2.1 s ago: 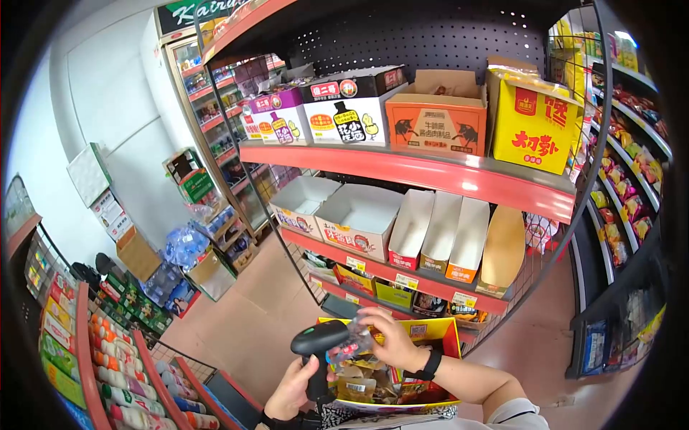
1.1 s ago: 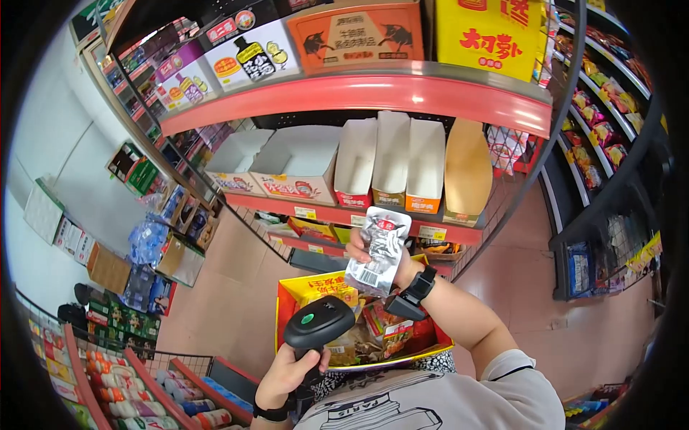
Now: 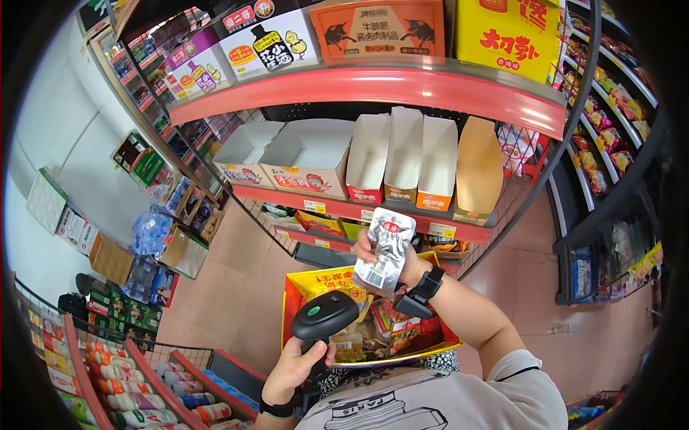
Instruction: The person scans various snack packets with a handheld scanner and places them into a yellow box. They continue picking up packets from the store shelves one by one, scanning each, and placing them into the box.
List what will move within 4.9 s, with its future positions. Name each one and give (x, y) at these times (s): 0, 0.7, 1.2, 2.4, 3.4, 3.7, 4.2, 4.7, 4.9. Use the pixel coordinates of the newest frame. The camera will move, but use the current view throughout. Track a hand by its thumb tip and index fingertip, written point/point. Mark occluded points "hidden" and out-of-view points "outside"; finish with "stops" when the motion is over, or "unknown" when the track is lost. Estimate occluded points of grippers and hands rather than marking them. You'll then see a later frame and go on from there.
black handheld barcode scanner: (324, 318) (301, 319) stops
silver and red snack packet: (384, 250) (484, 139) (474, 154) (467, 157) (472, 161) (472, 161) (472, 142) (475, 153) (475, 152)
left hand: (324, 342)/(334, 333) (302, 336)/(313, 333) stops
right hand: (376, 225)/(374, 249) (491, 143)/(490, 132) (481, 152)/(482, 150) (472, 151)/(470, 148) (477, 165)/(480, 163) (473, 168)/(480, 159) (478, 152)/(488, 143) (480, 158)/(494, 147) (485, 152)/(500, 138)

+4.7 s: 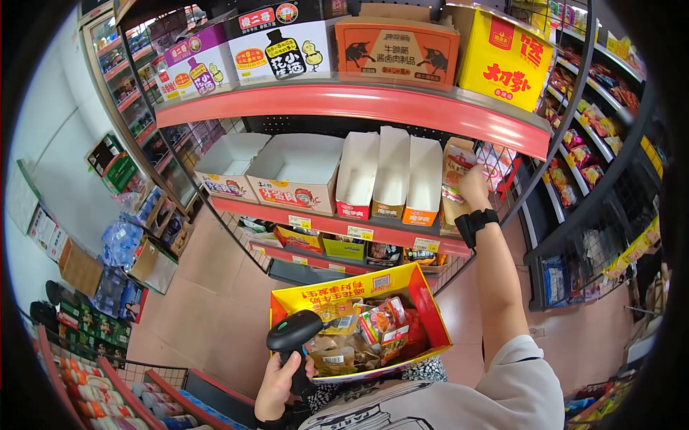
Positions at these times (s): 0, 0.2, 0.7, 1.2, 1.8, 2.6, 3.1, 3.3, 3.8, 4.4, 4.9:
black handheld barcode scanner: (294, 333) (294, 332) (294, 332) (292, 333) (295, 333) (308, 338) (301, 340) (299, 342) (300, 342) (290, 331) (288, 332)
silver and red snack packet: hidden hidden (380, 320) (375, 325) (359, 271) (350, 276) (355, 271) (357, 268) (359, 270) (459, 166) (460, 166)
left hand: (298, 353)/(307, 348) (296, 352)/(306, 347) (298, 351)/(308, 347) (296, 353)/(306, 347) (299, 352)/(308, 349) (313, 361)/(322, 355) (306, 364)/(315, 351) (304, 367)/(312, 358) (305, 366)/(314, 358) (292, 351)/(303, 347) (291, 351)/(301, 348)
right hand: (462, 177)/(475, 167) (467, 171)/(481, 159) (390, 273)/(384, 267) (374, 312)/(368, 311) (389, 282)/(386, 285) (375, 309)/(368, 303) (379, 301)/(373, 295) (381, 299)/(375, 293) (381, 301)/(377, 294) (454, 181)/(453, 176) (444, 187)/(444, 185)

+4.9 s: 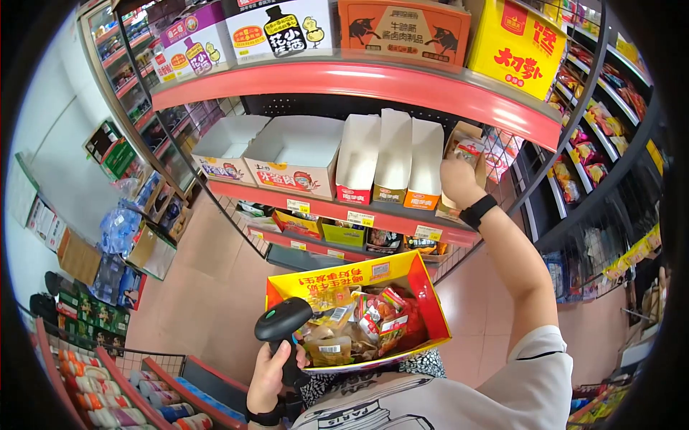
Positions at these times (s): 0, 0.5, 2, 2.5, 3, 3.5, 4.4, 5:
black handheld barcode scanner: (283, 321) (283, 321) (294, 327) (305, 336) (301, 334) (285, 322) stops
silver and red snack packet: (465, 154) (459, 164) (457, 167) (457, 167) (457, 167) (457, 167) hidden hidden
silver and red snack packet: (371, 314) (371, 314) (371, 275) (372, 276) (376, 270) (468, 165) (458, 167) (461, 169)
left hand: (285, 341)/(296, 338) (287, 341)/(297, 337) (299, 353)/(307, 340) (309, 362)/(316, 355) (306, 361)/(314, 350) (290, 345)/(299, 337) stops
right hand: (448, 174)/(448, 172) (452, 183)/(453, 180) (385, 258)/(383, 263) (388, 257)/(384, 264) (390, 250)/(388, 257) (483, 146)/(478, 149) (461, 145)/(464, 145) (387, 289)/(385, 285)

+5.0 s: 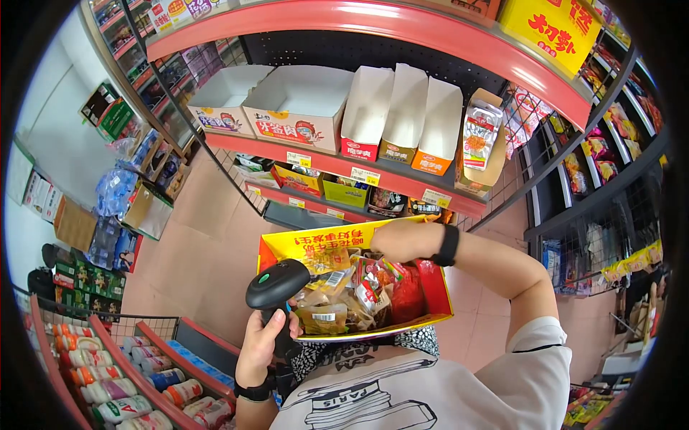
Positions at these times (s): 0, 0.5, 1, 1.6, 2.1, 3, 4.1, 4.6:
black handheld barcode scanner: (277, 286) (276, 286) (277, 286) (277, 287) (284, 292) (295, 289) (289, 290) (285, 288)
silver and red snack packet: (370, 283) (370, 283) (370, 283) (355, 268) (344, 239) (343, 256) (358, 249) (438, 158)
left hand: (281, 310)/(293, 302) (281, 311)/(291, 304) (282, 311)/(292, 304) (282, 311)/(291, 303) (286, 320)/(298, 309) (299, 317)/(308, 311) (295, 318)/(304, 312) (291, 314)/(300, 307)
right hand: (389, 255)/(387, 250) (386, 260)/(385, 259) (387, 267)/(386, 265) (376, 232)/(370, 234) (380, 226)/(381, 228) (376, 248)/(379, 247) (382, 234)/(386, 235) (467, 143)/(465, 139)

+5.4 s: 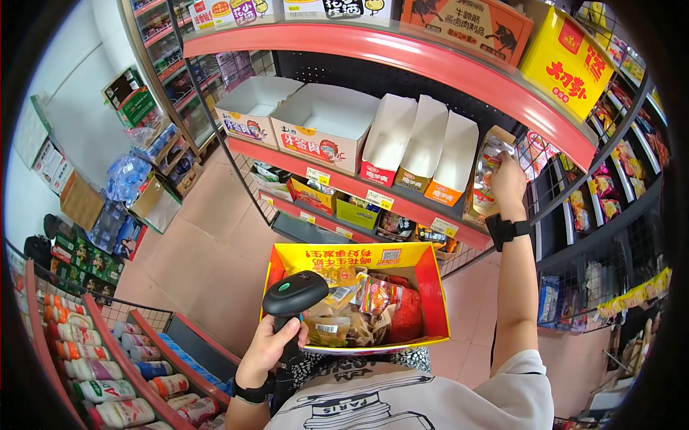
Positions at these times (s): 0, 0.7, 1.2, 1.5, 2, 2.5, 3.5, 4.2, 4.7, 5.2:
silver and red snack packet: (379, 296) (379, 296) (374, 300) (358, 278) (360, 246) (356, 243) (357, 257) (364, 264) (364, 265) (371, 264)
right hand: (500, 168)/(500, 158) (385, 252)/(389, 246) (379, 291)/(377, 288) (368, 259)/(368, 253) (366, 219)/(362, 219) (360, 231)/(355, 231) (359, 236)/(355, 239) (368, 232)/(364, 233) (367, 235)/(363, 235) (375, 221)/(371, 231)

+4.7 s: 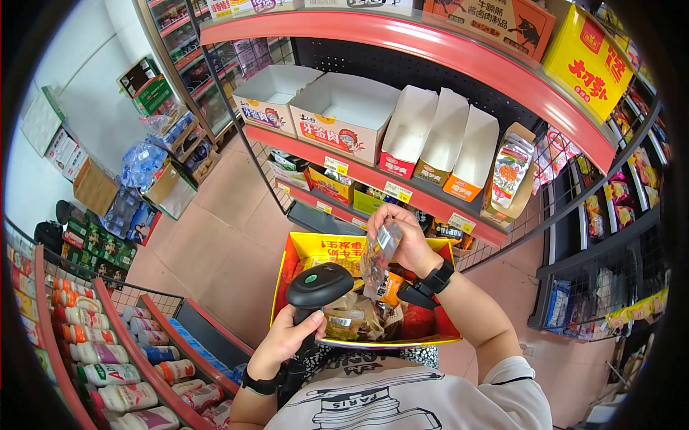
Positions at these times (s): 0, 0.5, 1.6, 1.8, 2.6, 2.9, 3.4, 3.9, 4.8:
silver and red snack packet: (380, 257) (387, 256) (386, 262) (381, 265) (376, 266) (376, 265) (378, 265) (379, 263) (422, 198)
right hand: (384, 227)/(381, 226) (394, 213)/(388, 223) (383, 228)/(380, 236) (378, 233)/(367, 234) (369, 244)/(359, 246) (369, 243)/(360, 244) (372, 241)/(361, 242) (373, 238)/(365, 241) (442, 188)/(442, 184)

